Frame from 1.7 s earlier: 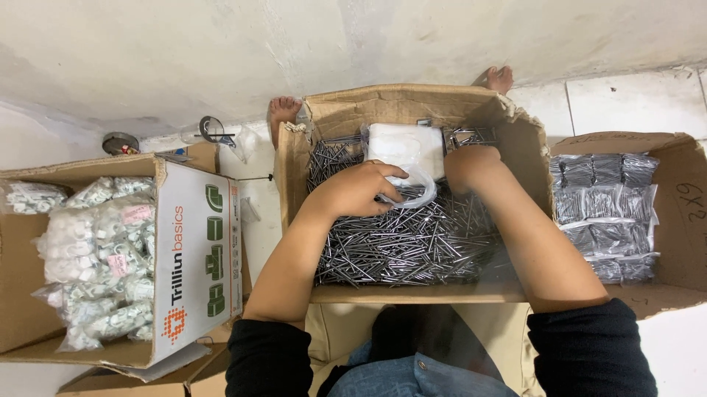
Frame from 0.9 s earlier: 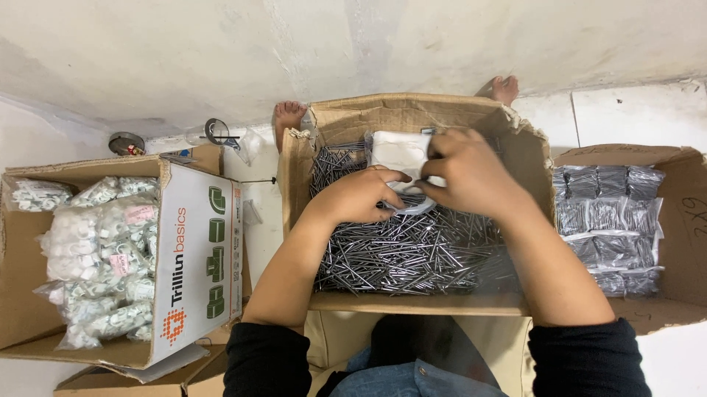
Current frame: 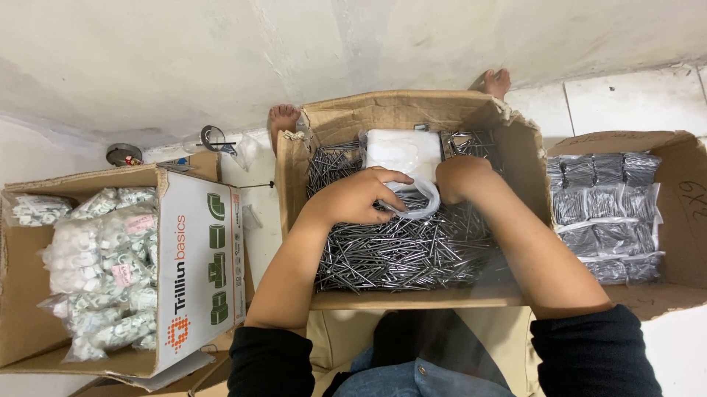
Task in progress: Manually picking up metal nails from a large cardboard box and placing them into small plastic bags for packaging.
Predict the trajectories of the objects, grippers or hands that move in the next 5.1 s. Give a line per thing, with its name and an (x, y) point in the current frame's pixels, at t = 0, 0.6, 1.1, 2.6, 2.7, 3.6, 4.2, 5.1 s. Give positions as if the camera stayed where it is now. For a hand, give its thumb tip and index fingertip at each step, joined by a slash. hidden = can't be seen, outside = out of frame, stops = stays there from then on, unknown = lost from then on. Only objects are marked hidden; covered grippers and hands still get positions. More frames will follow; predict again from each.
small clear plastic bag with rolled rim: (412, 198) (410, 197) (408, 201) (407, 201) (406, 201) (306, 174) (312, 179) (358, 208)
left hand: (390, 215)/(405, 212) (388, 213)/(404, 209) (386, 211)/(405, 200) (385, 209)/(399, 204) (385, 209)/(399, 203) (299, 204)/(306, 193) (301, 207)/(309, 197) (339, 233)/(347, 227)
right hand: (454, 191)/(459, 189) (450, 165)/(449, 156) (440, 196)/(432, 186) (439, 200)/(440, 182) (435, 196)/(434, 180) (336, 247)/(320, 212) (342, 242)/(323, 222) (449, 254)/(427, 240)

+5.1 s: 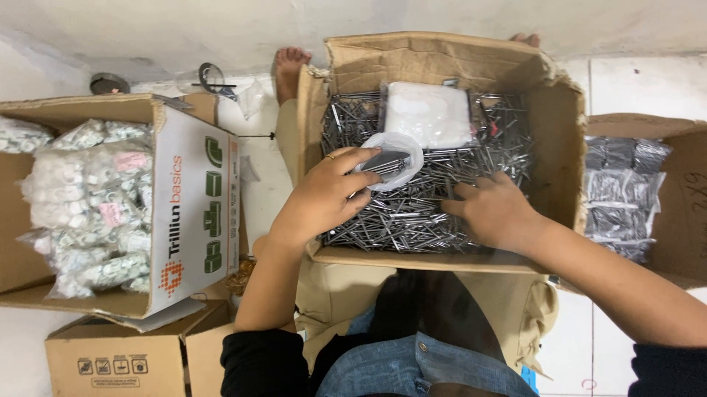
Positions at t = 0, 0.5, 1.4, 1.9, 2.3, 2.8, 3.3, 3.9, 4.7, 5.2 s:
small clear plastic bag with rolled rim: (390, 161) (390, 169) (367, 173) (377, 177) (393, 185) (415, 192) (437, 200) (406, 203) (431, 210) (435, 211)
left hand: (366, 187)/(377, 181) (365, 193)/(377, 188) (352, 197)/(360, 192) (360, 200)/(370, 195) (373, 205)/(381, 203) (389, 213)/(399, 210) (407, 217)/(417, 219) (380, 221)/(390, 220) (400, 231)/(415, 226) (407, 232)/(420, 227)
right hand: (473, 222)/(450, 205) (438, 202)/(429, 187) (395, 235)/(366, 207) (394, 228)/(366, 208) (425, 228)/(396, 216) (494, 222)/(484, 201) (521, 212)/(514, 206) (461, 208)/(458, 210) (547, 190)/(545, 185) (485, 212)/(467, 205)

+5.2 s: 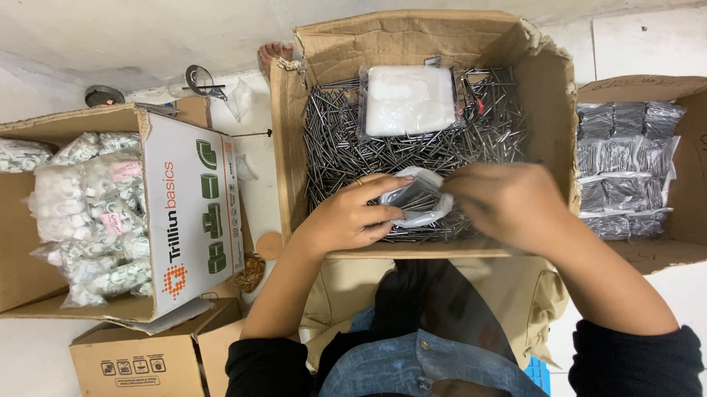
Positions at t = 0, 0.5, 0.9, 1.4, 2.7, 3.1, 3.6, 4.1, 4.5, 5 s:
right hand: (467, 194)/(447, 188) (500, 175)/(492, 173) (465, 194)/(468, 185) (486, 178)/(478, 170) (485, 172)/(481, 161) (491, 198)/(494, 193) (437, 198)/(437, 182) (475, 216)/(476, 210) (489, 221)/(490, 200) (432, 188)/(436, 186)

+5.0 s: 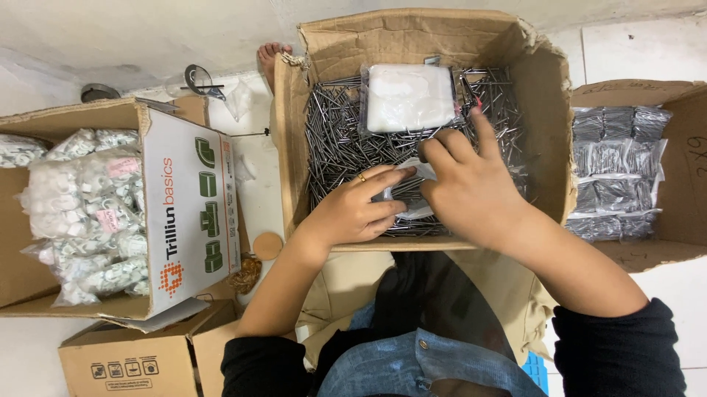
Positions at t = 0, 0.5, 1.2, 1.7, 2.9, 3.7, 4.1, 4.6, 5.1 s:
small clear plastic bag with rolled rim: (409, 191) (421, 190) (420, 191) (408, 193) (415, 193) (420, 193) stops
right hand: (434, 184)/(438, 182) (496, 208)/(499, 203) (498, 206)/(491, 195) (435, 181)/(437, 179) (436, 198)/(433, 180) (462, 188)/(465, 190) (450, 213)/(451, 203) (488, 174)/(480, 161) (494, 194)/(496, 195)

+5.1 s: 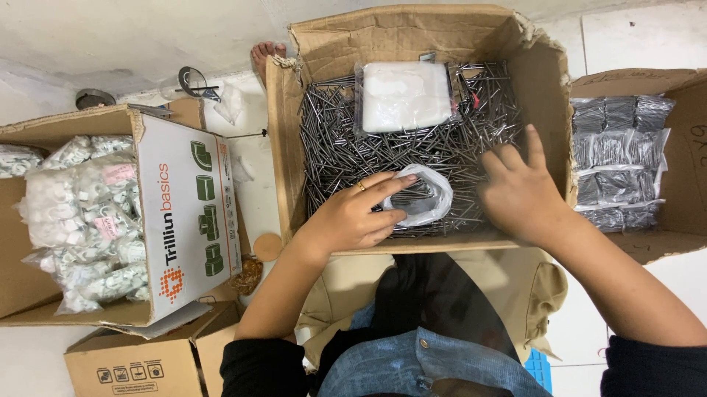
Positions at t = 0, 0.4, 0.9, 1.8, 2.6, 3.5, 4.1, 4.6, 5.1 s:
small clear plastic bag with rolled rim: (419, 195) (418, 197) (418, 197) (415, 198) (422, 206) (410, 207) (416, 195) stops
left hand: (397, 218)/(401, 215) (391, 220)/(404, 213) (392, 225)/(402, 214) (391, 223)/(402, 214) (391, 233)/(401, 223) (400, 232)/(402, 224) (396, 221)/(398, 214) stops
right hand: (491, 192)/(493, 192) (505, 219)/(514, 192) (457, 195)/(443, 185) (444, 212)/(442, 198) (483, 165)/(491, 154) (429, 205)/(433, 197) (454, 188)/(446, 182) (492, 181)/(490, 175) (433, 205)/(435, 192)

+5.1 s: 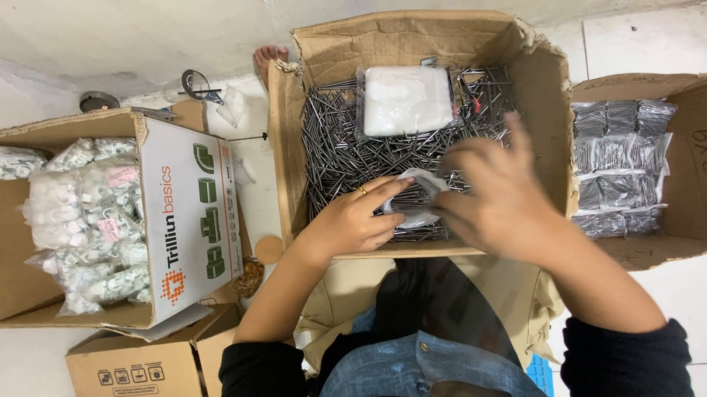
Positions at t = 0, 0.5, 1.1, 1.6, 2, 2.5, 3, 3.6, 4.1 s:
right hand: (435, 209)/(437, 195) (484, 186)/(498, 174) (503, 201)/(514, 193) (515, 188)/(515, 185) (513, 196)/(527, 188) (514, 212)/(519, 193) (426, 200)/(430, 193) (452, 215)/(462, 207) (427, 209)/(423, 197)

